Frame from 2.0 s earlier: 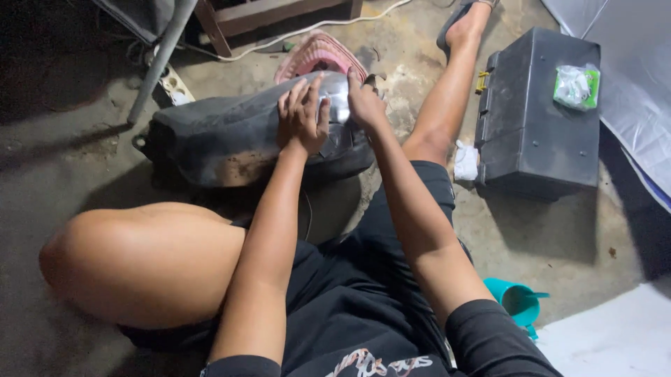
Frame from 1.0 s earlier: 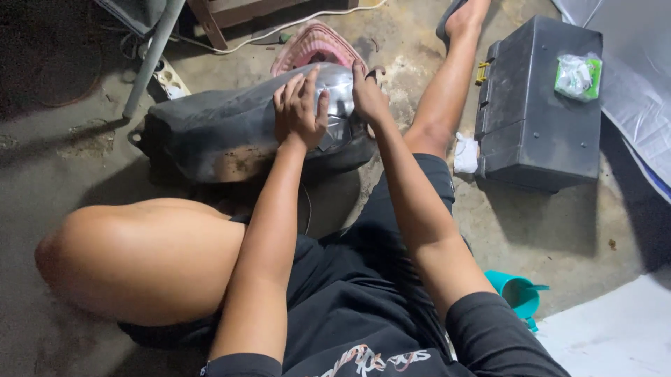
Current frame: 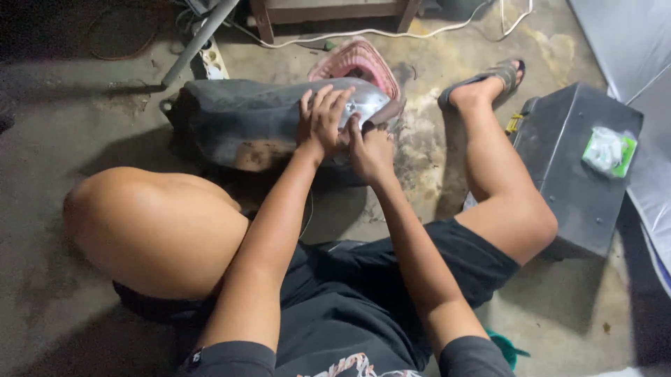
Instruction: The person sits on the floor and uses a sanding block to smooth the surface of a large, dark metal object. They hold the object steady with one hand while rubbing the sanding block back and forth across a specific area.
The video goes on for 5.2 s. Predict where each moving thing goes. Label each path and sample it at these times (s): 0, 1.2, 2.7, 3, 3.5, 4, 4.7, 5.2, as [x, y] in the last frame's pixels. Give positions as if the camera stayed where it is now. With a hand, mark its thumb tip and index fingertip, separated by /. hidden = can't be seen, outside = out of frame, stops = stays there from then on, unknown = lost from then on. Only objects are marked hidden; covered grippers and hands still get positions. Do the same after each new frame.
dark brown folded sandpaper: [382, 116] [396, 109] [399, 115] stops
right hand: [357, 121]/[365, 119] [376, 117]/[383, 115] [404, 131]/[394, 119] [402, 131]/[392, 124] [398, 125]/[390, 125] [393, 128]/[388, 127] stops

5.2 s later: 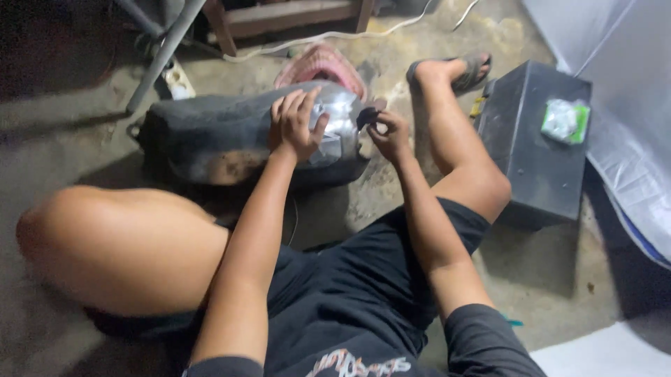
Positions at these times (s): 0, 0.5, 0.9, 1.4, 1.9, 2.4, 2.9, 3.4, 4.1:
dark brown folded sandpaper: [370, 114] [362, 127] [367, 117] [365, 121] [366, 118] [373, 116] [372, 117] [361, 122] [367, 115]
left hand: [327, 120]/[318, 91] [329, 119]/[319, 92] [328, 119]/[318, 92] [330, 117]/[320, 92] [333, 117]/[321, 91] [330, 115]/[320, 91] [335, 120]/[323, 97] [333, 120]/[321, 99] [341, 129]/[332, 101]
right hand: [366, 131]/[365, 126] [365, 137]/[360, 135] [365, 134]/[360, 130] [365, 137]/[360, 134] [365, 136]/[362, 134] [373, 130]/[371, 121] [369, 133]/[365, 132] [361, 136]/[358, 138] [366, 131]/[363, 131]

